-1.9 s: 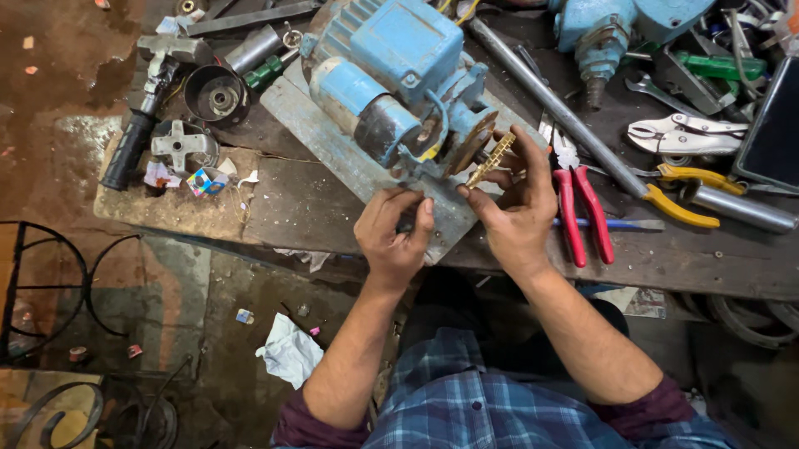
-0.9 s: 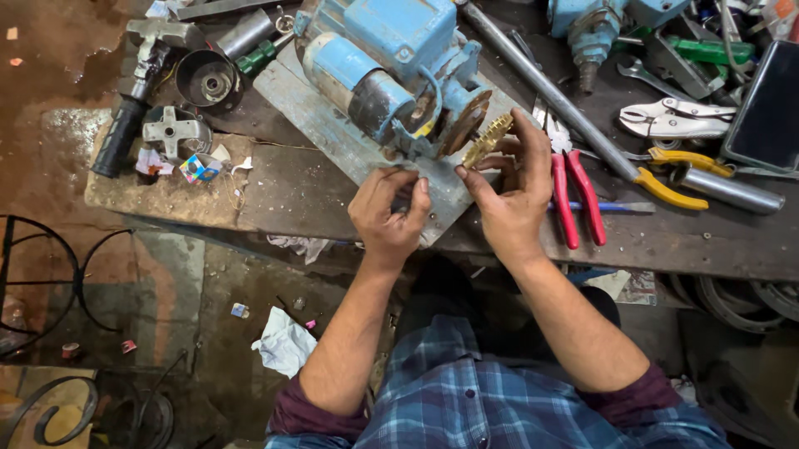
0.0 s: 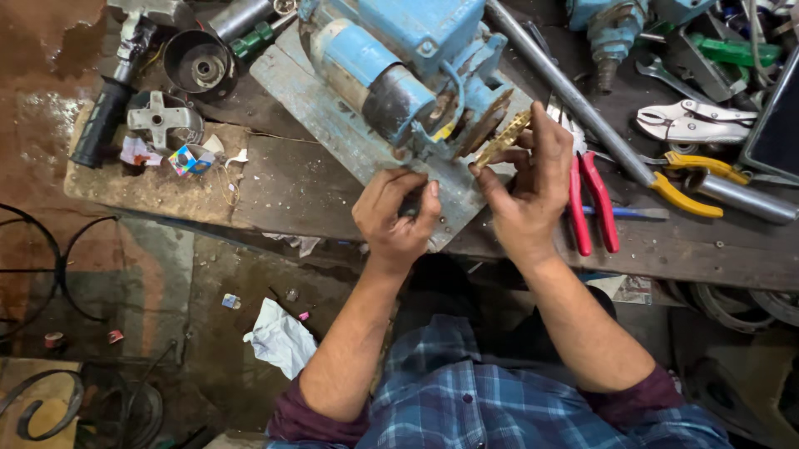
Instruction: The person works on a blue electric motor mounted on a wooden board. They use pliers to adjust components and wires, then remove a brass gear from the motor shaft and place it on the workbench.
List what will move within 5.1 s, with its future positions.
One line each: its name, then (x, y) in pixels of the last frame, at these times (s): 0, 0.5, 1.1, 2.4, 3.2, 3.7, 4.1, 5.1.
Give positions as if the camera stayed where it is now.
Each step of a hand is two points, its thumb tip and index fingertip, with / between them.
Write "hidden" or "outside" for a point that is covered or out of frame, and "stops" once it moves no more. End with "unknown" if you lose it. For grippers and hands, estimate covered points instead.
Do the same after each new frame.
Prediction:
left hand: (434, 179)/(421, 176) (429, 180)/(422, 177) (435, 183)/(418, 166) (471, 160)/(473, 138) (474, 158)/(487, 128) (478, 159)/(485, 125) (475, 154)/(487, 126) (475, 162)/(483, 134)
right hand: (477, 169)/(535, 111) (471, 169)/(534, 105) (463, 172)/(530, 106) (465, 165)/(532, 101) (464, 158)/(531, 96) (466, 151)/(532, 92) (468, 144)/(537, 93) (465, 154)/(521, 93)

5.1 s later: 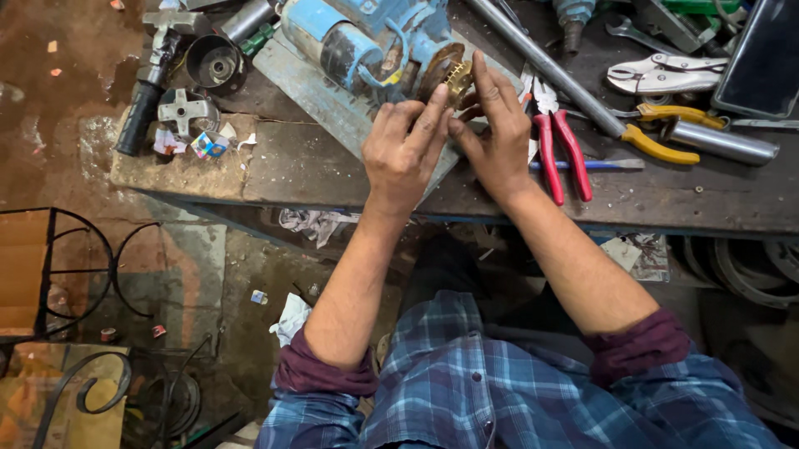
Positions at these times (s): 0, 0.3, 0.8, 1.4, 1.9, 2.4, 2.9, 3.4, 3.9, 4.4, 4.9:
brass gear: (457, 82) (455, 94) (577, 106) (618, 125) (604, 86) stops
left hand: (447, 114)/(444, 82) (453, 118)/(432, 79) (443, 109)/(431, 86) (438, 115)/(431, 93) (350, 154)/(344, 154) (354, 161)/(348, 159) (352, 159)/(348, 158) stops
right hand: (446, 117)/(480, 51) (450, 122)/(482, 50) (561, 132)/(601, 80) (599, 134)/(629, 98) (484, 107)/(492, 82) (489, 114)/(501, 87) (489, 106)/(490, 91) (486, 105)/(497, 85) (484, 91)/(490, 79) (480, 92)/(485, 76) (479, 99)/(479, 80)

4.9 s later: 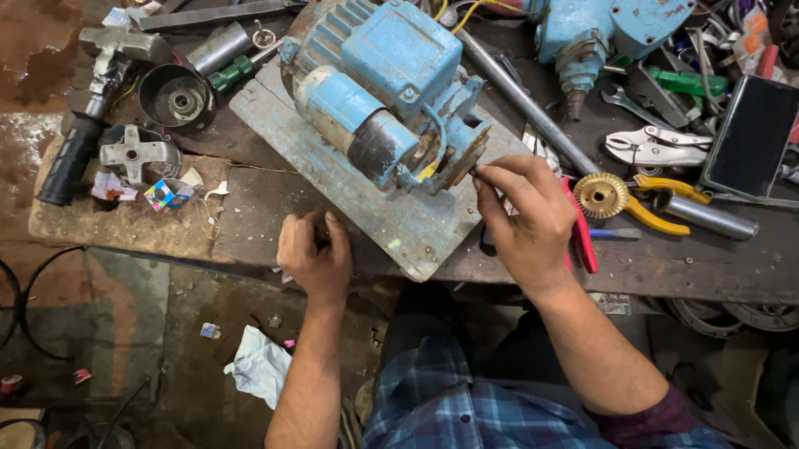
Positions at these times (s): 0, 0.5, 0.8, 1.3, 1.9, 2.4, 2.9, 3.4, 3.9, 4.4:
red-handled pliers: (578, 228) (578, 228) (578, 228) (555, 197) (632, 203) (577, 204) (574, 195) (568, 189) stops
left hand: (327, 212)/(323, 217) (329, 211)/(323, 219) (328, 211)/(324, 221) (327, 209)/(322, 218) (485, 240)/(482, 202) (485, 145)/(494, 130) (493, 139)/(499, 129) (496, 134)/(503, 125) stops
right hand: (480, 183)/(485, 168) (480, 181)/(486, 169) (483, 185)/(496, 163) (536, 240)/(575, 205) (632, 261)/(672, 195) (601, 253)/(609, 213) (597, 242)/(608, 204) (593, 238)/(606, 201) stops

